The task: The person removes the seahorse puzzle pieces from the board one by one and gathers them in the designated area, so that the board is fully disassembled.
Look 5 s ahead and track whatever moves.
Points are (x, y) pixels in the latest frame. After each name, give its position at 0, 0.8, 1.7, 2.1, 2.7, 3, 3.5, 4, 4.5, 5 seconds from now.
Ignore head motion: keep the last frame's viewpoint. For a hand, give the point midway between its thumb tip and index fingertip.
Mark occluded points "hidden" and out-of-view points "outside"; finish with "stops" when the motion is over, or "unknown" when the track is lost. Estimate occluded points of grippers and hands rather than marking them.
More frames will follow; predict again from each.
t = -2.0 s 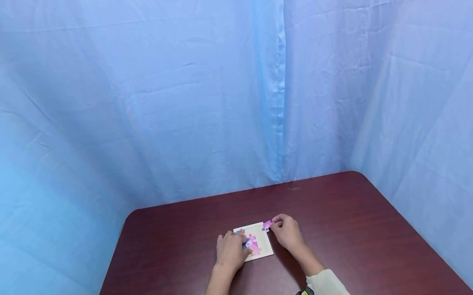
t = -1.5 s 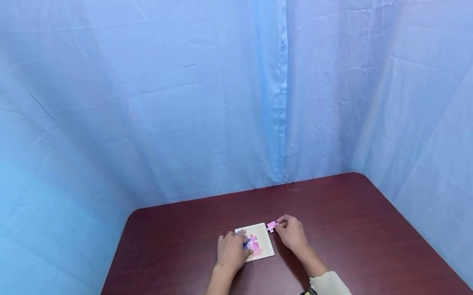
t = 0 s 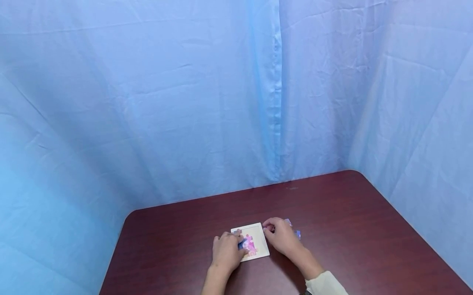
pink seahorse body puzzle piece: (248, 243) (247, 243) (248, 241) (248, 241) (248, 240) (247, 239) (248, 241) (252, 239) (261, 236) (272, 231)
right hand: (269, 227) (252, 238) (253, 239) (254, 239) (255, 239) (255, 239) (254, 241) (256, 236) (264, 231) (274, 226)

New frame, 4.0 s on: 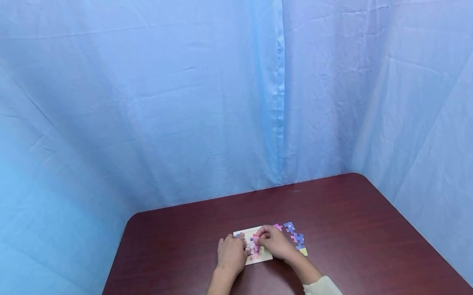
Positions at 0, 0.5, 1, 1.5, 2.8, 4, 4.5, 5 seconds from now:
pink seahorse body puzzle piece: (255, 242) (264, 239) (275, 234) (282, 240) stops
pink and tan seahorse tail puzzle piece: (254, 255) (254, 255) (254, 255) (254, 255) (254, 255) (255, 255) (255, 255) (266, 250)
right hand: (259, 239) (267, 234) (277, 228) (284, 235) (283, 232) (261, 253) (262, 250) (271, 242)

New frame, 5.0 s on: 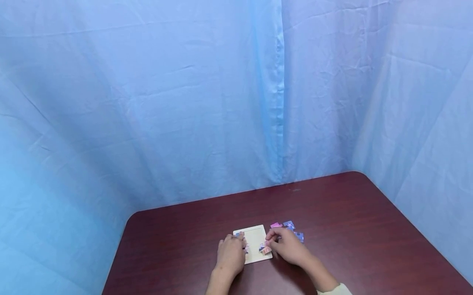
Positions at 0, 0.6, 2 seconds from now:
pink and tan seahorse tail puzzle piece: (265, 249) (280, 251) (288, 256)
right hand: (270, 241) (283, 242) (293, 249)

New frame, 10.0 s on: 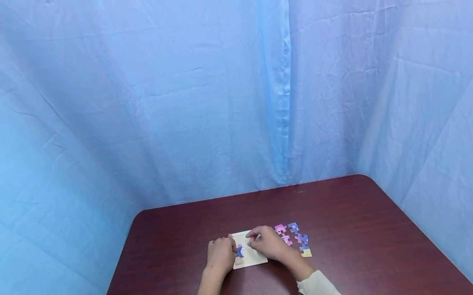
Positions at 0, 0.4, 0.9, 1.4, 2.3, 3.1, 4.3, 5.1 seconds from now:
blue edge puzzle piece: (239, 250) (239, 251) (240, 250) (238, 249) (238, 251) (252, 243) (277, 241) (271, 241)
right hand: (252, 240) (244, 245) (246, 248) (247, 248) (248, 248) (260, 241) (283, 235) (278, 235)

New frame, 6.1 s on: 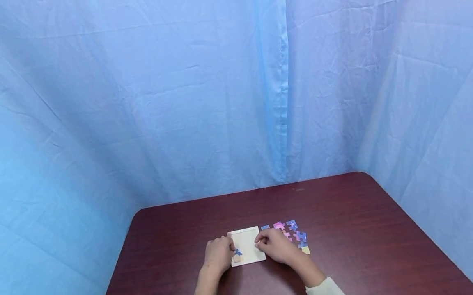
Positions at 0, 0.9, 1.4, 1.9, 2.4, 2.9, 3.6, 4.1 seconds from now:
tan and blue corner puzzle piece: (237, 257) (238, 258) (238, 259) (243, 252) (257, 241) (266, 241) (272, 254) (272, 256)
right hand: (260, 243) (245, 255) (246, 256) (248, 248) (259, 236) (271, 234) (275, 247) (273, 247)

